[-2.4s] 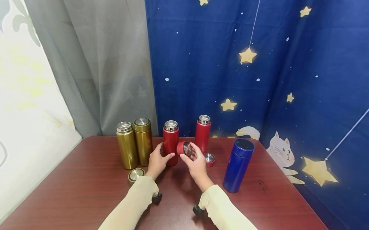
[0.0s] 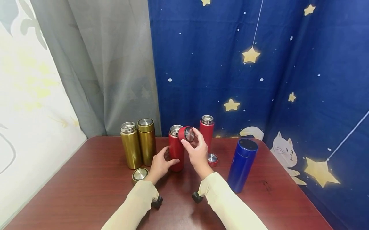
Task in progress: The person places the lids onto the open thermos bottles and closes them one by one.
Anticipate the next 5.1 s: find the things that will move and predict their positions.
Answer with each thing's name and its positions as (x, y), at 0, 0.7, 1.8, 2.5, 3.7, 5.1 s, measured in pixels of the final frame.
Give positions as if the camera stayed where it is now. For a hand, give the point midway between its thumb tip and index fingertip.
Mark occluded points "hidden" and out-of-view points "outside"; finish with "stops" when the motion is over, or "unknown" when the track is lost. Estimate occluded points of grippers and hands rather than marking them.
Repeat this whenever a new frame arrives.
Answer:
red lid with steel top: (186, 134) (186, 129) (180, 127) (178, 129) stops
left hand: (172, 153) (173, 154) (174, 154) (174, 154) (176, 146) (176, 146)
right hand: (184, 134) (183, 129) (177, 124) (174, 127) (173, 130) (176, 131)

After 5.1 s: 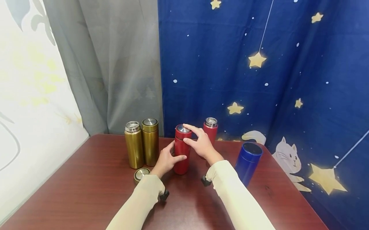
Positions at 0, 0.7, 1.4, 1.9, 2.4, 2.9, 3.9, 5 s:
right hand: (180, 132) (178, 133) (184, 132) (184, 133) (187, 132) (184, 131) (188, 134) (189, 136)

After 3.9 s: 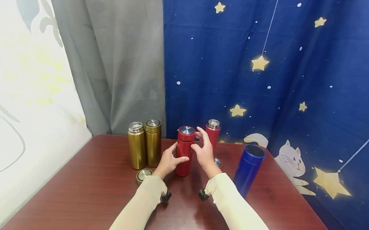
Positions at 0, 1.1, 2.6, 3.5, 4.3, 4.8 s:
right hand: (191, 136) (191, 137) (179, 133) stops

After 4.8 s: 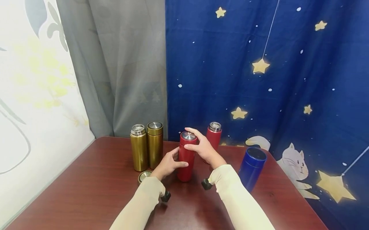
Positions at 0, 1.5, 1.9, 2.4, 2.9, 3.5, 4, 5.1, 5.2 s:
left hand: (184, 154) (185, 156) (184, 156) (185, 155) (186, 155) (186, 155) (186, 156) (176, 155) (174, 155)
right hand: (182, 137) (181, 139) (181, 138) (181, 138) (180, 137) (180, 137) (183, 137) (190, 148) (190, 150)

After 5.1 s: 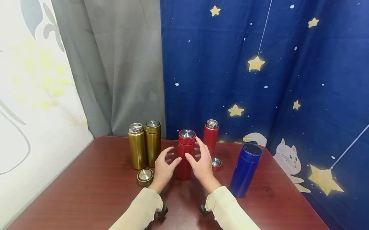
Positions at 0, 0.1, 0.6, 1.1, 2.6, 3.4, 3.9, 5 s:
gold lid with steel top: (145, 177) (145, 177) (145, 177) (145, 177) (145, 177) (145, 176) (144, 176) (154, 181)
left hand: (174, 153) (172, 152) (165, 153) (157, 152) (127, 153) unknown
right hand: (188, 146) (187, 147) (183, 155) (178, 161) (149, 175) (139, 176) (139, 176) (148, 180)

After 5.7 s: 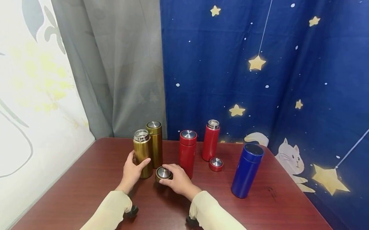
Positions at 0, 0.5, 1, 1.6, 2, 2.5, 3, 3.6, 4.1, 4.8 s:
gold thermos bottle: (143, 155) (146, 156) (150, 158) (152, 159) (152, 161) stops
gold lid with steel top: (164, 175) (164, 168) (166, 162) (166, 159) (167, 156) (166, 150) (163, 145) (163, 145) (162, 142) (159, 139)
left hand: (140, 154) (143, 156) (146, 157) (148, 159) (149, 160) (150, 160) stops
right hand: (157, 174) (160, 167) (162, 162) (163, 159) (164, 156) (163, 150) (160, 145) (160, 145) (160, 143) (153, 138)

